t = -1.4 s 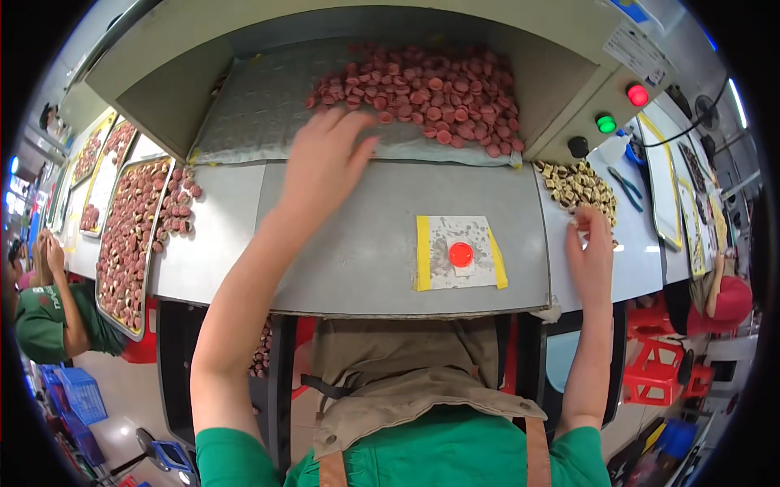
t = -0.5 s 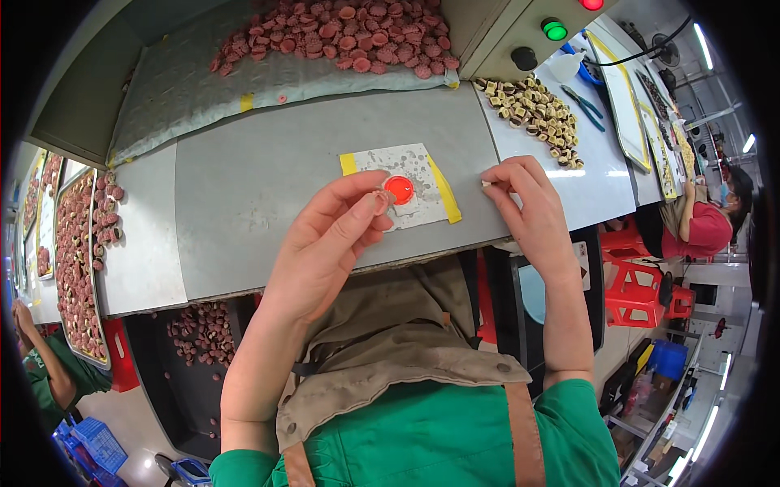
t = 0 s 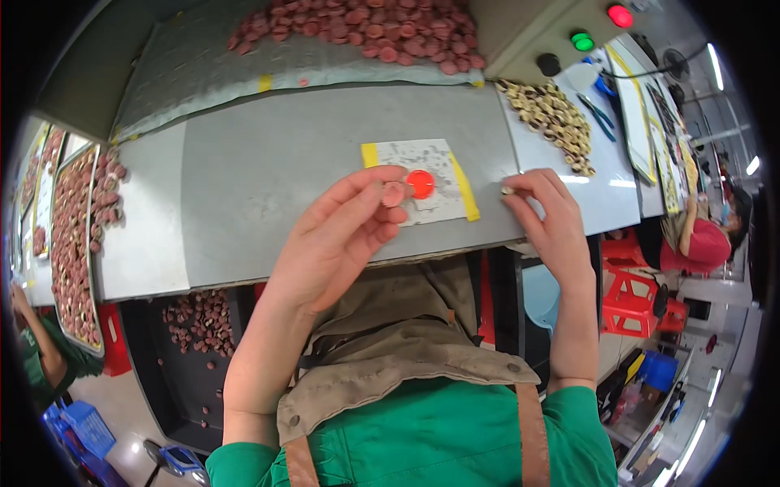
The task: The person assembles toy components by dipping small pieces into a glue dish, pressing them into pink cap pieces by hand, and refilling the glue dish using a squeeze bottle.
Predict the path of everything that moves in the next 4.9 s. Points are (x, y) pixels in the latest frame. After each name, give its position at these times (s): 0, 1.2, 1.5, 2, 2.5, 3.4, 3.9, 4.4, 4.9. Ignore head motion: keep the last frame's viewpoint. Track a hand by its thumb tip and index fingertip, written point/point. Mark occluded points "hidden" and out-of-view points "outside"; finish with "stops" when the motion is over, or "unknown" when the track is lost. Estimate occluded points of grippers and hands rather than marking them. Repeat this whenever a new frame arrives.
pink ridged cap: (392, 194) (376, 188) (380, 192) (388, 189) (402, 197) (417, 213) (423, 213) (419, 216) hidden
small cream and brown toy piece: (506, 191) (418, 182) (413, 185) (414, 188) (432, 189) (426, 215) (430, 217) (406, 216) hidden
left hand: (368, 185)/(393, 170) (348, 183)/(373, 166) (353, 188)/(378, 168) (371, 191)/(383, 167) (385, 197)/(400, 178) (404, 207)/(405, 161) (411, 211)/(410, 164) (393, 192)/(413, 170) (393, 208)/(398, 173)
right hand: (513, 200)/(515, 186) (435, 189)/(426, 173) (428, 190)/(419, 175) (429, 193)/(420, 177) (442, 196)/(431, 173) (408, 246)/(410, 200) (406, 247)/(413, 209) (419, 237)/(417, 202) (407, 227)/(404, 200)

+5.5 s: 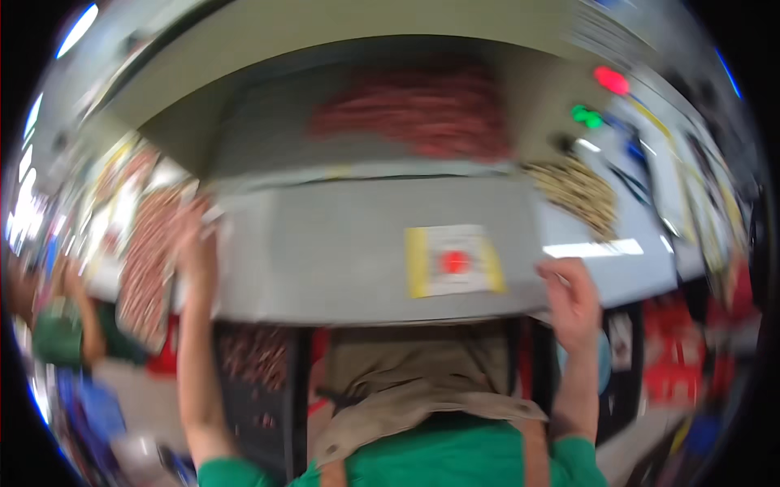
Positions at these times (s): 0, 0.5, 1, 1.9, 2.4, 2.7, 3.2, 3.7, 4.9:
translucent glue squeeze bottle: (609, 147) (609, 147) (621, 148) (491, 269) (488, 267) (487, 266) (482, 266) (485, 264) (614, 153)
left hand: (214, 219)/(214, 202) (410, 169)/(440, 152) (384, 140)/(421, 122) (385, 138)/(407, 132) (375, 128)/(409, 133) (373, 126)/(409, 136) (373, 125)/(410, 139) (382, 131)/(417, 143) (381, 128)/(378, 153)
right hand: (560, 279)/(550, 273) (645, 197)/(650, 188) (614, 150)/(618, 151) (501, 291)/(510, 263) (500, 288)/(511, 262) (498, 287)/(511, 263) (497, 289)/(511, 262) (500, 288)/(514, 261) (611, 153)/(620, 148)

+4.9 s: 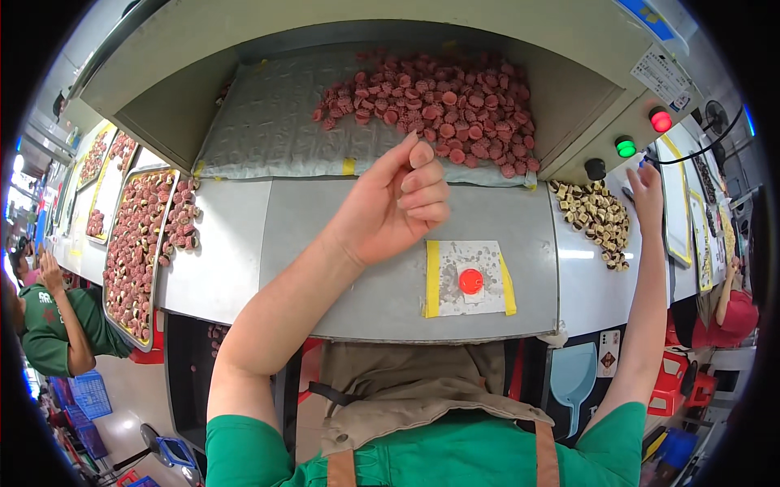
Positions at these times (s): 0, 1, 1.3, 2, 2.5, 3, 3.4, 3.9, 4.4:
left hand: (412, 134)/(409, 165) (315, 99)/(305, 91) (387, 97)/(370, 84) (516, 152)/(510, 138) (469, 228)/(450, 230) (360, 150)/(353, 140) (358, 144)/(354, 122) (330, 164)/(333, 148) (434, 292)/(449, 276)
right hand: (627, 174)/(636, 169) (573, 255)/(578, 246) (564, 280)/(570, 267) (555, 277)/(563, 262) (563, 278)/(565, 264) (557, 288)/(563, 262) (553, 291)/(559, 268) (552, 287)/(554, 274) (537, 278)/(536, 267)

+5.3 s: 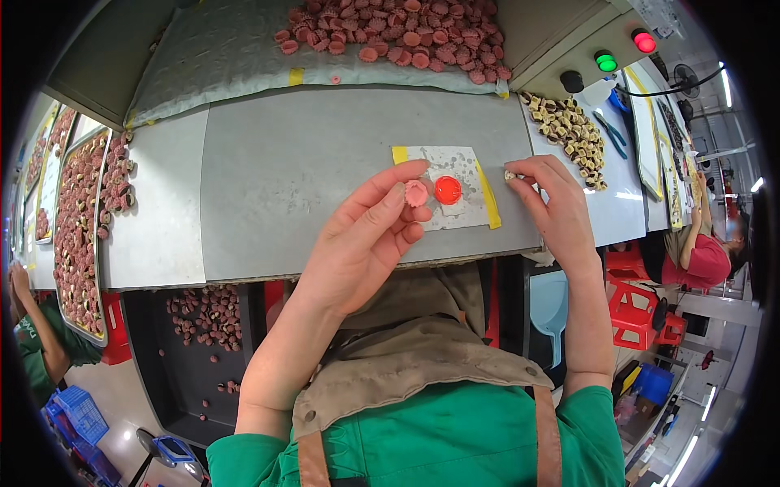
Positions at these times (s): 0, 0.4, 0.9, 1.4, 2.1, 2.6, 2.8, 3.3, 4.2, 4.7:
pink ridged cap: (416, 194) (417, 193) (419, 193) (431, 199) (457, 219) (465, 238) (464, 235) (477, 232) hidden hidden
small cream and brown toy piece: (509, 175) (485, 184) (450, 189) (445, 201) (465, 221) (470, 241) (469, 239) (468, 231) hidden hidden
left hand: (390, 189)/(414, 165) (392, 193)/(415, 170) (400, 192)/(417, 169) (413, 197)/(430, 181) (442, 220)/(450, 192) (461, 232)/(452, 170) (462, 233)/(454, 178) (467, 212)/(469, 188) (369, 64)/(367, 46) (410, 156)/(417, 144)
right hand: (519, 184)/(516, 170) (499, 191)/(493, 175) (465, 198)/(457, 181) (461, 213)/(457, 189) (459, 243)/(473, 206) (450, 277)/(461, 236) (447, 266)/(462, 231) (467, 254)/(479, 218) (555, 140)/(557, 128) (542, 194)/(541, 177)

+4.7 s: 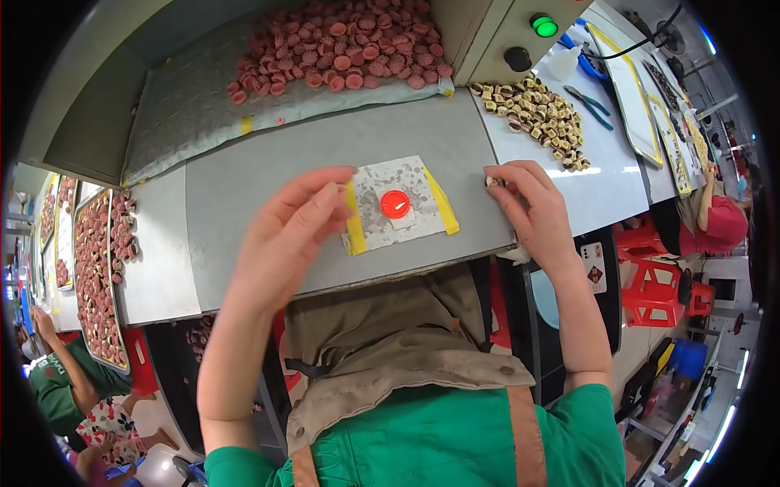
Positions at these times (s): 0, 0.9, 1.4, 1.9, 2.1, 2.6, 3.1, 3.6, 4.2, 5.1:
pink ridged cap: (339, 194) (350, 219) (341, 222) (341, 221) (346, 223) (353, 230) (363, 243) (369, 246) (365, 236) (357, 230)
small cream and brown toy piece: (491, 181) (473, 188) (451, 195) (378, 210) (388, 204) (359, 230) (370, 245) (374, 251) (359, 248) (364, 234)
left hand: (327, 189)/(340, 173) (322, 215)/(349, 193) (324, 223)/(348, 196) (333, 223)/(349, 198) (338, 223)/(356, 200) (348, 239)/(356, 211) (353, 238)/(357, 185) (361, 247)/(369, 191) (346, 232)/(362, 181) (344, 229)/(357, 208)
right hand: (498, 191)/(494, 174) (488, 196)/(481, 176) (470, 198)/(464, 183) (400, 214)/(394, 201) (408, 212)/(403, 196) (376, 247)/(377, 216) (369, 280)/(369, 219) (369, 277)/(367, 233) (359, 264)/(362, 222) (378, 243)/(374, 220)

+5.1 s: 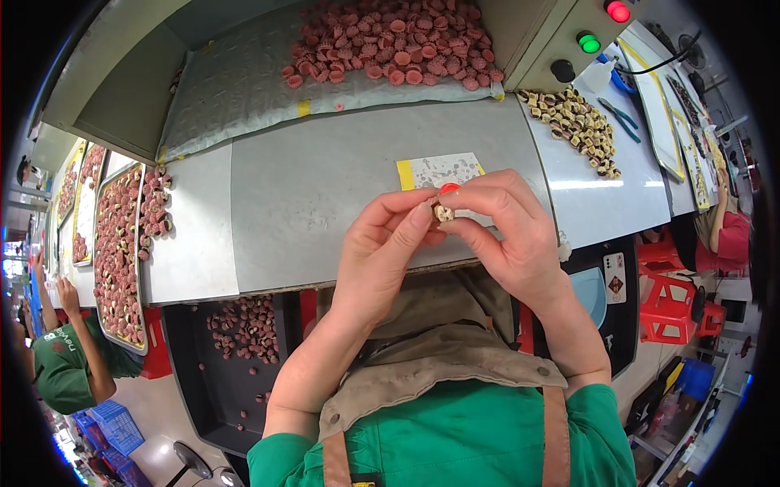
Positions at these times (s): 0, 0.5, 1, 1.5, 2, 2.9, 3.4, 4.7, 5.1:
pink ridged cap: (436, 209) (440, 210) (451, 216) (462, 224) (431, 227) (384, 232) (216, 177) stops
small cream and brown toy piece: (444, 213) (450, 211) (449, 222) (465, 232) (433, 233) (384, 235) (216, 178) stops
small cream and brown toy piece: hidden hidden hidden hidden hidden hidden hidden (548, 166) (519, 170)
left hand: (419, 209)/(429, 192) (417, 205)/(432, 195) (424, 213)/(434, 191) (469, 258)/(429, 172) (469, 226)/(454, 178) (394, 239)/(391, 206) (309, 230)/(300, 192) (343, 77)/(337, 68) (334, 90)/(331, 73)
right hand: (450, 225)/(454, 201) (446, 230)/(455, 205) (442, 233)/(444, 207) (448, 247)/(451, 214) (454, 251)/(459, 213) (544, 215)/(555, 179) (564, 145)/(590, 117) (548, 171)/(551, 153) (516, 183)/(512, 163)

